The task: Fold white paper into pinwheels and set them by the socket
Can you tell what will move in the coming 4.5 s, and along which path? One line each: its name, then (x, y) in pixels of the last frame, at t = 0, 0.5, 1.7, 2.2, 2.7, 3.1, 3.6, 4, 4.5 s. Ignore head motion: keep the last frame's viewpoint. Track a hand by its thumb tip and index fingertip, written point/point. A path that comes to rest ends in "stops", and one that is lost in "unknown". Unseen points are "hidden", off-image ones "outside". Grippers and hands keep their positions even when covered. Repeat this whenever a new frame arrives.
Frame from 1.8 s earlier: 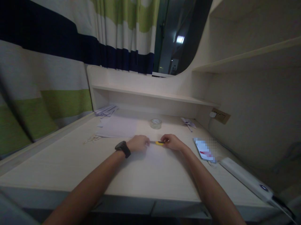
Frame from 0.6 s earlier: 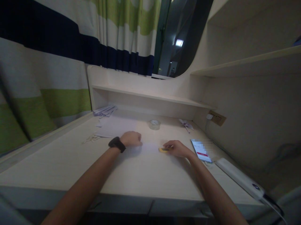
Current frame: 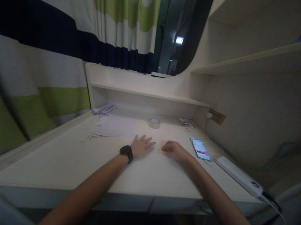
yellow utility knife: (165, 151) (166, 153) (167, 155) (166, 154) (165, 154) (164, 154) (166, 155) (166, 155) (169, 145)
left hand: (154, 148)/(156, 143) (155, 151)/(157, 143) (152, 145)/(154, 139) (149, 148)/(151, 142) (149, 148)/(151, 142) (149, 148)/(151, 142) (149, 148)/(151, 141) (146, 155)/(146, 148) (140, 153)/(140, 157)
right hand: (164, 153)/(161, 152) (161, 155)/(159, 153) (161, 155)/(160, 156) (160, 155)/(158, 154) (161, 156)/(158, 154) (161, 155)/(158, 153) (163, 157)/(160, 155) (163, 157)/(160, 156) (170, 147)/(167, 144)

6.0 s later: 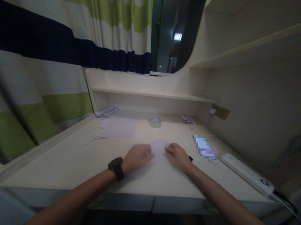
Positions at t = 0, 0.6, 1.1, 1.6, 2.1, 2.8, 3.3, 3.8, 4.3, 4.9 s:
yellow utility knife: (170, 153) (169, 153) (166, 155) (165, 157) (166, 158) (165, 158) (164, 157) (168, 160) (171, 161) (174, 140)
white paper piece: (157, 149) (155, 149) (152, 153) (152, 153) (152, 153) (152, 153) (152, 153) (152, 153) (152, 153) (149, 149)
left hand: (155, 155)/(152, 154) (157, 151)/(157, 145) (156, 150)/(161, 146) (157, 154)/(158, 145) stops
right hand: (166, 153)/(164, 152) (165, 154)/(163, 153) (163, 156)/(161, 155) (163, 159)/(161, 158) (163, 160)/(161, 159) (162, 160)/(160, 159) (161, 160)/(160, 159) (166, 165)/(163, 163) (175, 165)/(170, 159) (173, 142)/(178, 143)

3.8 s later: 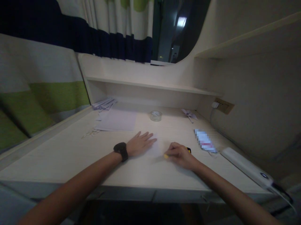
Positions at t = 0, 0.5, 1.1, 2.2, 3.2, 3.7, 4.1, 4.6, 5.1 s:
yellow utility knife: (170, 155) (173, 155) (175, 134) (171, 125) stops
white paper piece: (154, 148) (154, 148) (151, 143) (152, 140) (140, 146) (147, 145) (155, 136) (161, 129) (160, 126)
white paper piece: hidden hidden hidden hidden (136, 125) (142, 132) (147, 134) (153, 137) (158, 140)
left hand: (152, 145)/(157, 140) (150, 147)/(151, 139) (151, 152)/(151, 141) (152, 147)/(155, 142) (132, 124)/(133, 122) (137, 133)/(140, 128) unknown
right hand: (166, 158)/(164, 156) (175, 158)/(171, 153) (174, 136)/(178, 137) (158, 133)/(155, 130) (150, 151)/(151, 143) (159, 147)/(157, 138) (163, 133)/(162, 129) (168, 128)/(168, 125) (166, 127)/(168, 121)

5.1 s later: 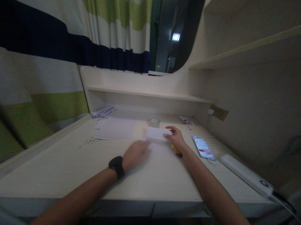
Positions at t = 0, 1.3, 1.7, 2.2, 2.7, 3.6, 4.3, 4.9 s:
white paper piece: (158, 134) (151, 136) (151, 133) (151, 141) (150, 140) (150, 136) (151, 135) (152, 138)
left hand: (149, 150)/(151, 143) (144, 135)/(142, 131) (143, 131)/(141, 130) (146, 137)/(145, 138) (146, 138)/(148, 134) (144, 133)/(144, 126) (148, 139)/(147, 136) (147, 138)/(147, 133)
right hand: (164, 135)/(166, 128) (159, 136)/(162, 134) (159, 135)/(163, 133) (158, 140)/(156, 137) (158, 140)/(155, 134) (158, 138)/(155, 137) (158, 138)/(157, 136) (158, 137)/(158, 135)

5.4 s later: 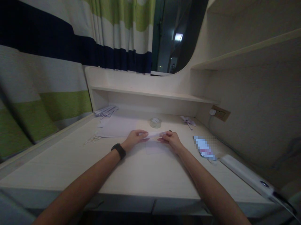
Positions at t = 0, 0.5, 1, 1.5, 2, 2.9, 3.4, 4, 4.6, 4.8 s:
white paper piece: (154, 136) (153, 138) (153, 137) (154, 150) (152, 142) (153, 140) (152, 143) (152, 141) (154, 145) (153, 144)
left hand: (149, 134)/(149, 134) (152, 144)/(153, 137) (153, 139)/(149, 136) (151, 141)/(151, 141) (148, 136)/(148, 137) (149, 138)/(151, 136) (151, 139)/(153, 137) (149, 137)/(151, 135) (151, 141)/(152, 139) (149, 140)/(151, 137)
right hand: (160, 134)/(160, 135) (160, 134)/(163, 129) (157, 135)/(157, 134) (153, 143)/(151, 145) (158, 139)/(159, 139) (159, 138)/(157, 134) (157, 141)/(155, 136) (161, 139)/(160, 135) (157, 142)/(155, 138) (159, 141)/(157, 137)

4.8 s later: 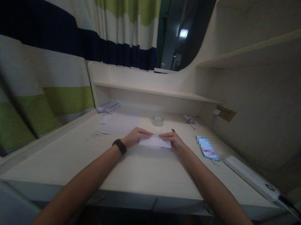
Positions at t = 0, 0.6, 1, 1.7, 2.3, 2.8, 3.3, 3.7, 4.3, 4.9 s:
left hand: (152, 138)/(153, 135) (151, 137)/(153, 137) (153, 137)/(153, 139) (153, 136)/(150, 142) (151, 136)/(153, 136) stops

